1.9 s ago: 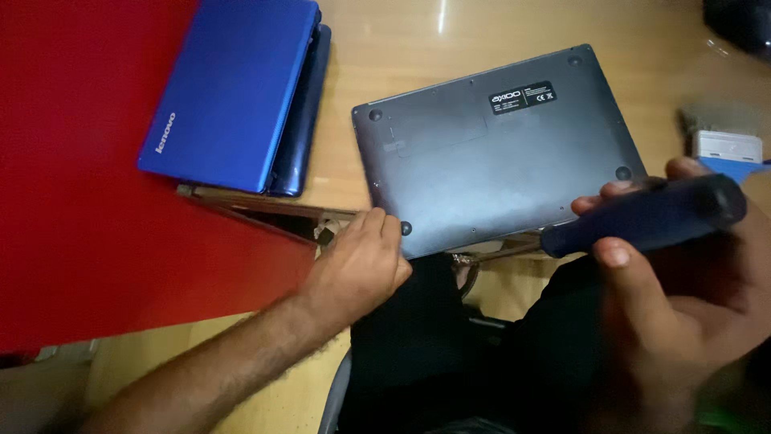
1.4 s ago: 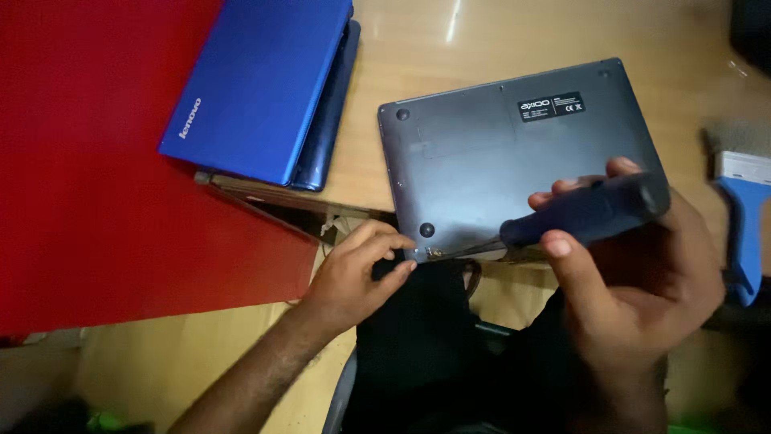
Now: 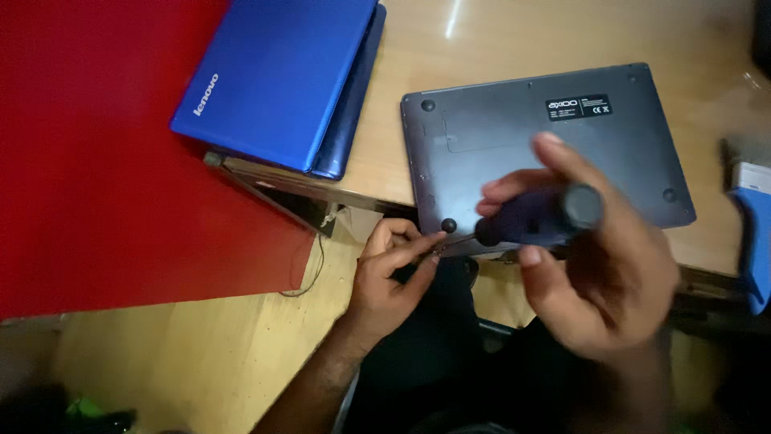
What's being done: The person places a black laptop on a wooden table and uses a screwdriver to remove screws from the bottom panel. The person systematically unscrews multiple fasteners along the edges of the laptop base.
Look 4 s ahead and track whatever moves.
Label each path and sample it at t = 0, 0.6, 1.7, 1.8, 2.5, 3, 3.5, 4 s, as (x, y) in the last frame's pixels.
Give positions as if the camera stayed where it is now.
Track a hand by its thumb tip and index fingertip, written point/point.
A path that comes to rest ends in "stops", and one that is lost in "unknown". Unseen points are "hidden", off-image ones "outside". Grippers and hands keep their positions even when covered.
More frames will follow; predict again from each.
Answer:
screwdriver with dark blue handle: (520, 221) (457, 216) (497, 187) (504, 181) (511, 207) (430, 200) (459, 190) (513, 197)
left hand: (435, 263)/(443, 235) (438, 258)/(444, 241) (436, 257)/(442, 242) (438, 257)/(441, 240) (451, 258)/(464, 246) (448, 238)/(435, 242) (400, 253)/(395, 178) (452, 320)/(456, 208)
right hand: (521, 257)/(551, 156) (464, 224)/(406, 159) (457, 227)/(492, 109) (475, 220)/(518, 87) (467, 227)/(534, 92) (435, 249)/(459, 225) (452, 245)/(462, 224) (542, 349)/(487, 214)

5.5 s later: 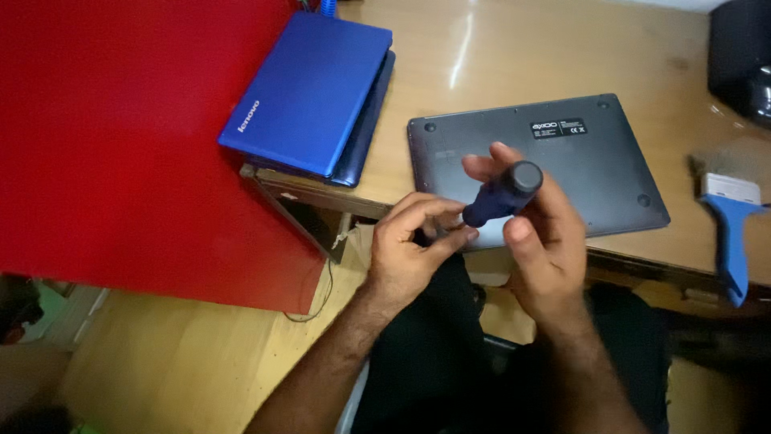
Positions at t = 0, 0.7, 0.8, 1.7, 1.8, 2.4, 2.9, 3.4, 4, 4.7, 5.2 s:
screwdriver with dark blue handle: (492, 201) (513, 216) (511, 213) (476, 204) (487, 207) (480, 174) (448, 187) (452, 179) (471, 173) (487, 166) (608, 159)
left hand: (475, 237)/(464, 212) (472, 239)/(460, 232) (468, 238)/(459, 236) (462, 236)/(461, 222) (456, 242)/(469, 219) (455, 233)/(439, 203) (441, 229)/(448, 228) (443, 221)/(457, 212) (449, 226)/(472, 213) (441, 218)/(448, 173) (437, 246)/(441, 231)
right hand: (508, 226)/(497, 155) (454, 216)/(512, 130) (456, 221)/(504, 134) (489, 260)/(434, 184) (517, 236)/(459, 191) (437, 206)/(451, 147) (433, 224)/(431, 169) (440, 212)/(445, 146) (451, 233)/(459, 126) (458, 206)/(482, 151) (600, 162)/(634, 122)

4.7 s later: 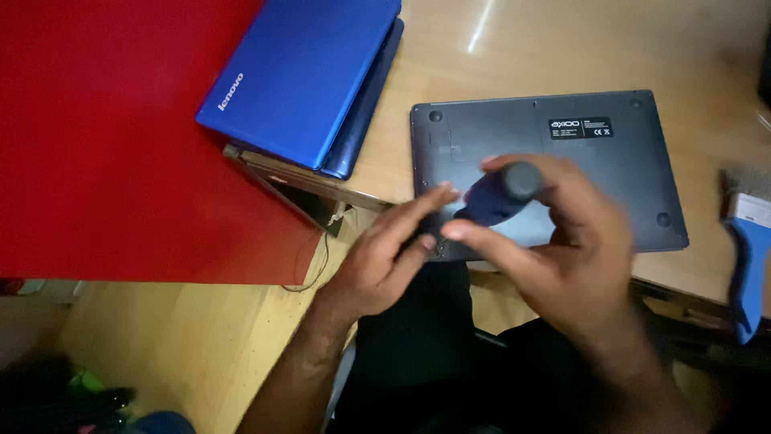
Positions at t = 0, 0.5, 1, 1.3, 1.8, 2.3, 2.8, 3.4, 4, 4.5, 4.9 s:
screwdriver with dark blue handle: (490, 200) (637, 199) (583, 239) (538, 274) (529, 284) (530, 284) (513, 271) (531, 268) (593, 278) (592, 272) (589, 279)
left hand: (434, 243)/(447, 190) (428, 262)/(434, 247) (432, 263)/(433, 256) (434, 262)/(423, 258) (429, 262)/(427, 247) (430, 262)/(421, 269) (449, 261)/(438, 244) (458, 287)/(436, 300) (438, 300)/(440, 310) (437, 301)/(438, 312) (427, 289)/(446, 294)
right hand: (452, 243)/(486, 182) (626, 202)/(676, 158) (570, 241)/(573, 211) (525, 281)/(527, 252) (518, 295)/(514, 259) (520, 291)/(514, 261) (505, 283)/(500, 247) (525, 277)/(528, 246) (613, 282)/(623, 265) (609, 273)/(620, 266) (612, 279)/(618, 274)

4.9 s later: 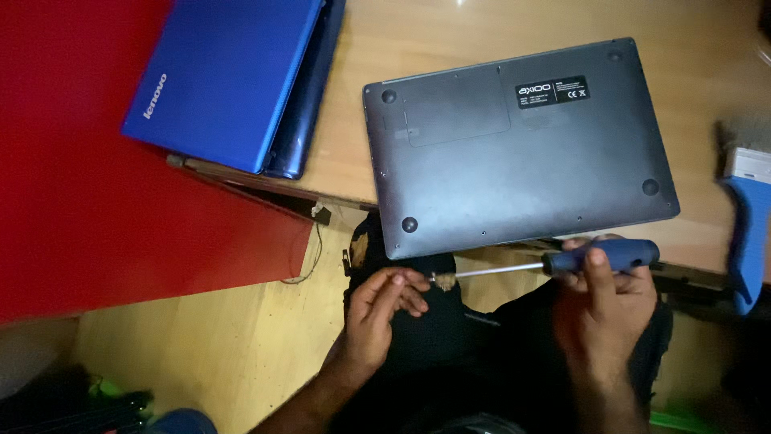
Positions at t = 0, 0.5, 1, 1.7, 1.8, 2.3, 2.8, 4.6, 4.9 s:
screwdriver with dark blue handle: (572, 259) (574, 275) (572, 280) (562, 286) (559, 286) (575, 285) (578, 287) hidden hidden
left hand: (400, 284)/(422, 287) (432, 313)/(440, 298) (449, 314)/(445, 296) (442, 329)/(444, 340) (441, 335)/(446, 344) (417, 315)/(418, 307) (419, 313)/(419, 307) (391, 258)/(385, 246) (390, 256)/(386, 246)
right hand: (596, 258)/(603, 251) (602, 273)/(613, 261) (601, 277)/(610, 266) (592, 282)/(588, 271) (592, 282)/(587, 272) (616, 281)/(608, 271) (616, 288)/(611, 273) unknown

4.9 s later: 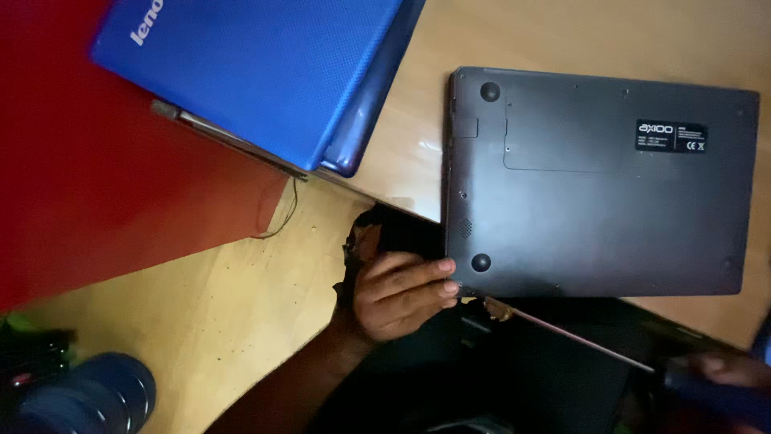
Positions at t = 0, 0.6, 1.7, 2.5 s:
screwdriver with dark blue handle: hidden (671, 374) (689, 331) (619, 389)
left hand: (455, 301)/(458, 293) (455, 300)/(453, 291) (436, 304)/(443, 295) (523, 378)/(546, 347)

